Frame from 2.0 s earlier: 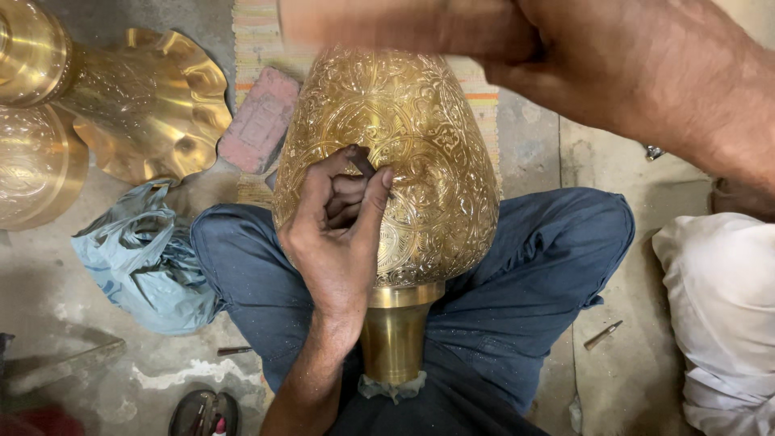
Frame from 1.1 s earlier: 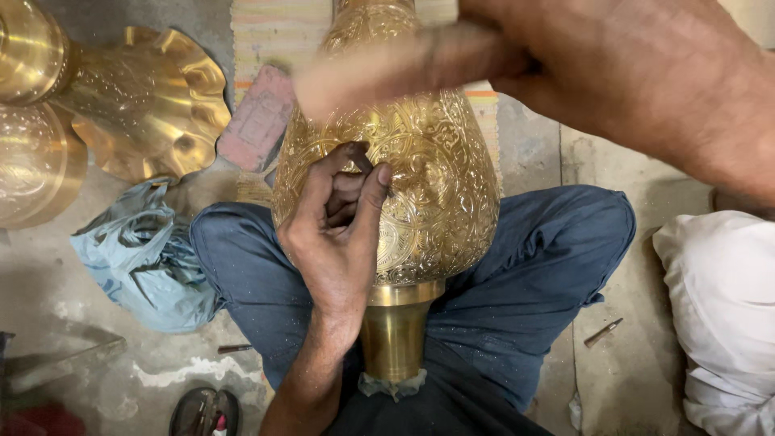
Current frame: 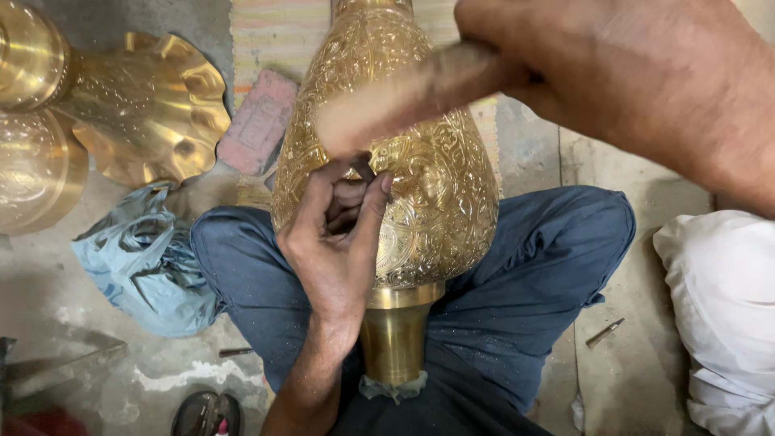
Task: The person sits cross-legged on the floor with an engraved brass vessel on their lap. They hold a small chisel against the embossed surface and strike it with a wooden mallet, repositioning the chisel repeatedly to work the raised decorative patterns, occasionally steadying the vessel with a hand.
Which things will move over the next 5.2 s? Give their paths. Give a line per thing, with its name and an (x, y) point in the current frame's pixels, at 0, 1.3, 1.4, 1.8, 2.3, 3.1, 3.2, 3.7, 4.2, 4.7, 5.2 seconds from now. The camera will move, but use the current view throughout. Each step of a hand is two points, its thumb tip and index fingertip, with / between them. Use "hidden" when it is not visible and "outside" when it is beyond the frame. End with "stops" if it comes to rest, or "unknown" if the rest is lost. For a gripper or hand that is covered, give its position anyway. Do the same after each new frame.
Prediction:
wooden mallet stick: (430, 88) (441, 105) (431, 100) (475, 95) (494, 138) (550, 60) (476, 137) stops
small metal chisel: (364, 170) (370, 176) (364, 176) (383, 170) (405, 173) (397, 168) (394, 174) (395, 172) (398, 172) stops
left hand: (384, 182)/(358, 158) (387, 190)/(362, 172) (381, 184)/(360, 164) (389, 196)/(374, 156) (407, 199)/(402, 159) (401, 195)/(395, 157) (401, 194)/(392, 157) (400, 192)/(392, 152) (403, 194)/(395, 153) (403, 194)/(397, 152) (404, 194)/(402, 151)
right hand: (493, 72)/(502, 41) (499, 86)/(522, 64) (505, 86)/(501, 48) (503, 122)/(515, 88) (513, 165)/(518, 118) (514, 129)/(538, 98) (511, 140)/(521, 107) (517, 142)/(523, 95) (517, 142)/(521, 115) (516, 152)/(525, 116) (521, 155)/(526, 122)

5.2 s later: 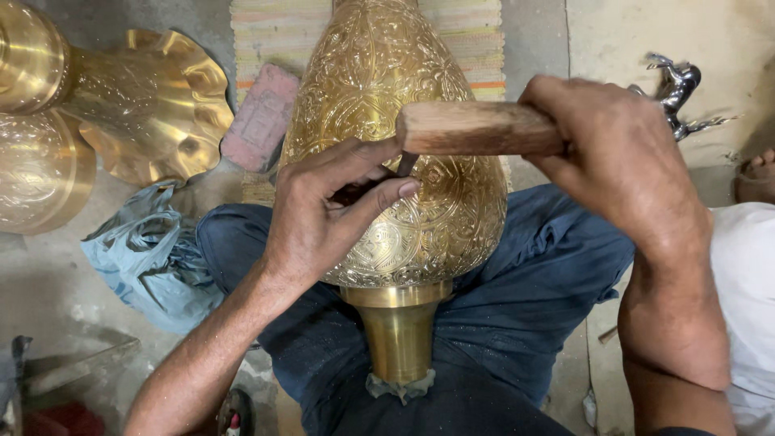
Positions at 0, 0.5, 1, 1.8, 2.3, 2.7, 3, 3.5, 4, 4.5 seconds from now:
wooden mallet stick: (487, 128) (526, 79) (529, 59) (515, 81) (482, 133) (548, 54) (526, 69) (509, 97) (506, 101) (565, 55)
right hand: (531, 147)/(537, 112) (525, 129)/(552, 99) (517, 133)/(533, 89) (519, 129)/(541, 97) (525, 142)/(526, 108) (517, 127)/(542, 109) (515, 138)/(529, 96) (518, 135)/(552, 122) (513, 140)/(530, 107) (527, 114)/(543, 110)

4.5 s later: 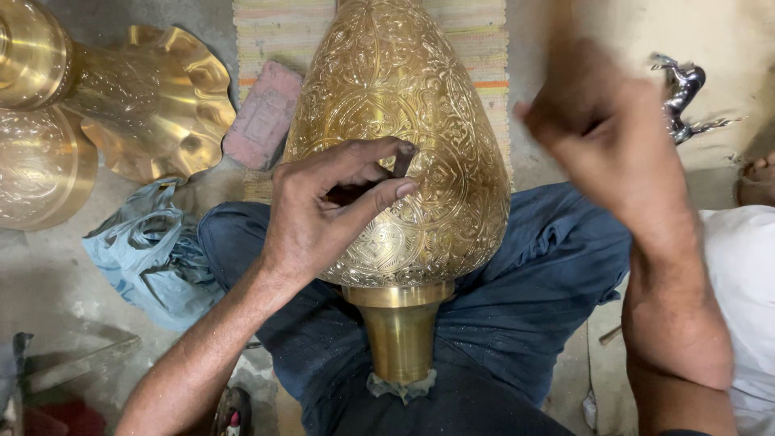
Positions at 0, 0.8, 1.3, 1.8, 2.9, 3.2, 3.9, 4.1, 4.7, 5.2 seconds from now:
wooden mallet stick: (569, 55) (539, 74) (520, 79) (496, 147) (503, 162) (521, 158) (500, 175) (506, 172) (500, 157) (470, 171)
small metal chisel: (403, 162) (406, 164) (408, 167) (409, 171) (417, 171) (408, 148) (394, 146) (407, 160) (409, 185) (388, 198)
left hand: (402, 191)/(397, 149) (408, 194)/(406, 152) (403, 198)/(402, 151) (403, 196)/(406, 151) (406, 199)/(418, 153) (396, 171)/(401, 130) (404, 174)/(406, 130) (407, 181)/(416, 140) (399, 210)/(411, 174) (390, 212)/(390, 185)
right hand: (531, 114)/(546, 110) (521, 133)/(535, 109) (523, 151)/(550, 128) (536, 157)/(550, 131) (537, 188)/(552, 154) (546, 185)/(562, 154) (527, 211)/(542, 172) (522, 213)/(542, 184) (530, 183)/(534, 133) (516, 182)/(525, 136)

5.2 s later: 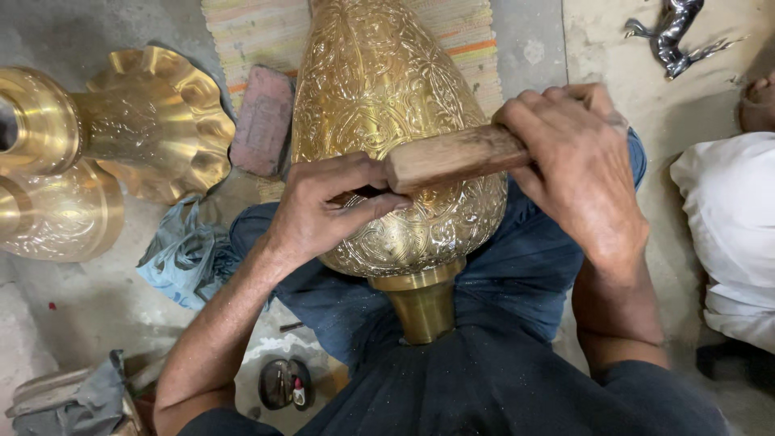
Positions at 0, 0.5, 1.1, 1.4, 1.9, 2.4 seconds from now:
wooden mallet stick: (466, 155) (503, 115) (482, 137) (509, 90) (548, 83) (531, 83)
small metal chisel: (395, 191) (396, 176) (397, 176) (397, 179) (399, 172) (399, 178)
left hand: (399, 203)/(395, 179) (389, 194)/(391, 163) stops
right hand: (510, 157)/(513, 117) (498, 140)/(519, 109) (507, 146)/(518, 115) (510, 145)/(527, 106) (513, 145)/(524, 107) (503, 149)/(525, 126)

